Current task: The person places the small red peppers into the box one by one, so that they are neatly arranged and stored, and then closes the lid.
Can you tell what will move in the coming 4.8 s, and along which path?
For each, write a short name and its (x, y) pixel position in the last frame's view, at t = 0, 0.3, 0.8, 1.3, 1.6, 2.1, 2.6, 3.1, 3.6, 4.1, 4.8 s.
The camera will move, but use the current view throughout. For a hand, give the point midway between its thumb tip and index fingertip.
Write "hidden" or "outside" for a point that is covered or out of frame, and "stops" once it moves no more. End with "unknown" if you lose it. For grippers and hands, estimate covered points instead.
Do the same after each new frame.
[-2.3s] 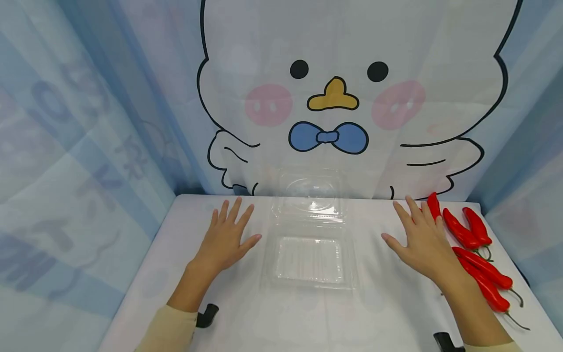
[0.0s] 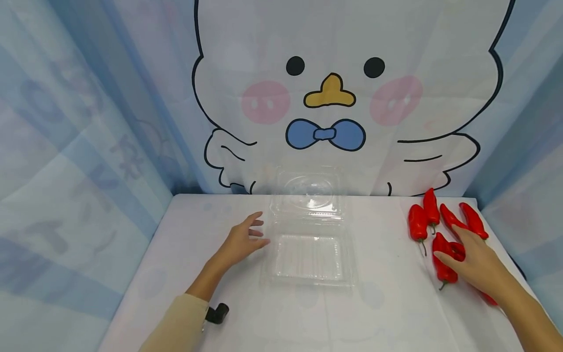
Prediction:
small red pepper: (443, 258) (443, 258) (443, 258) (442, 257) (441, 257) (438, 256) (438, 255) (439, 255) (441, 255) (448, 247) (435, 232)
right hand: (445, 241) (447, 245) (445, 249) (444, 253) (444, 254) (440, 257) (439, 256) (440, 257) (442, 258) (451, 248) (435, 230)

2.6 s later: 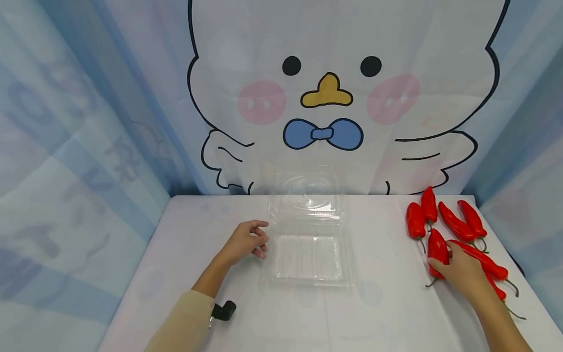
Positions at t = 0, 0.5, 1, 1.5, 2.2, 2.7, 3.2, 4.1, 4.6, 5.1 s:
small red pepper: (437, 253) (438, 253) (440, 253) (446, 245) (434, 230) (417, 220) (391, 215) (355, 216) (335, 217) (320, 220)
right hand: (438, 254) (439, 256) (441, 256) (450, 246) (434, 229) (420, 223) (395, 219) (361, 219) (340, 219) (327, 221)

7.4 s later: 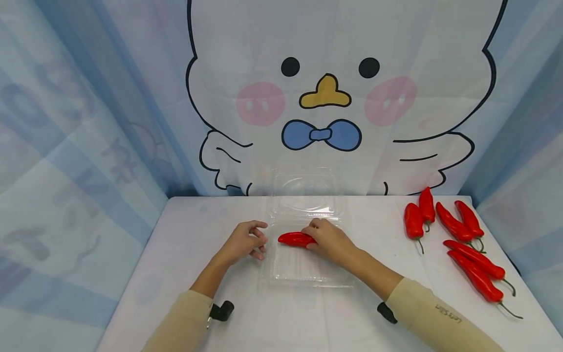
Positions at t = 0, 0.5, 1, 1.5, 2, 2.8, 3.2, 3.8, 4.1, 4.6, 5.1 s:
right hand: (306, 240) (307, 239) (308, 238) (307, 239) (311, 236) (342, 231) (364, 224) (396, 219) (401, 219) (405, 223) (406, 227)

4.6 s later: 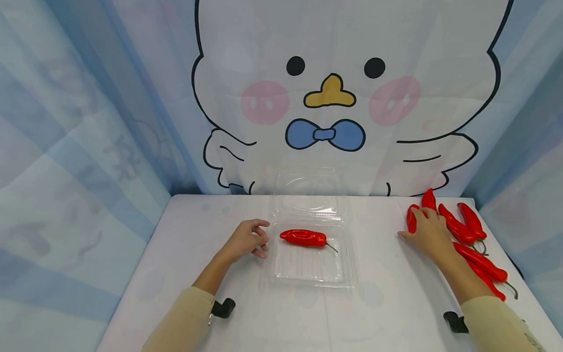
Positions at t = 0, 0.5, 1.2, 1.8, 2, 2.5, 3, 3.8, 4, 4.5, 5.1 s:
small red pepper: (413, 220) (413, 220) (413, 219) (411, 218) (409, 217) (409, 212) (405, 212) (398, 210) (393, 210) (380, 208) (361, 213)
right hand: (407, 224) (408, 228) (409, 226) (408, 224) (406, 224) (407, 221) (404, 219) (399, 217) (395, 215) (386, 213) (369, 218)

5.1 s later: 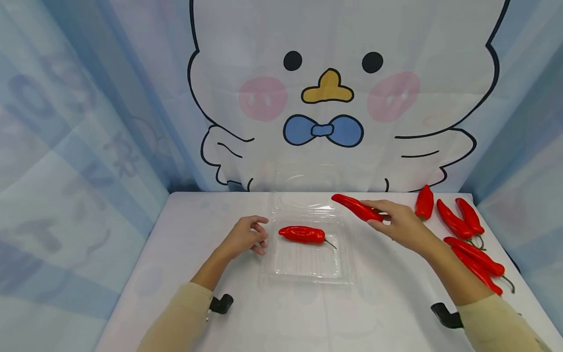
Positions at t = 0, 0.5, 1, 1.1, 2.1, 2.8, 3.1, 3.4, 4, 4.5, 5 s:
small red pepper: (359, 209) (341, 217) (327, 222) (324, 223) (306, 234) (304, 243) (303, 243) stops
right hand: (367, 214) (351, 221) (336, 225) (333, 226) (319, 234) (315, 240) (314, 241) stops

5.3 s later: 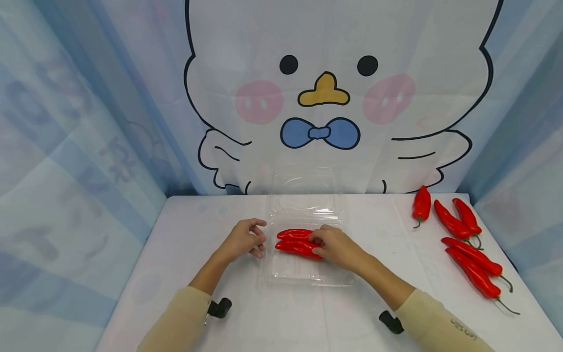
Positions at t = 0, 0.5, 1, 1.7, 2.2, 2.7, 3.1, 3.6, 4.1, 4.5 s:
right hand: (312, 247) (317, 241) (328, 236) (370, 221) (404, 210) (421, 205) (423, 204) (421, 205) stops

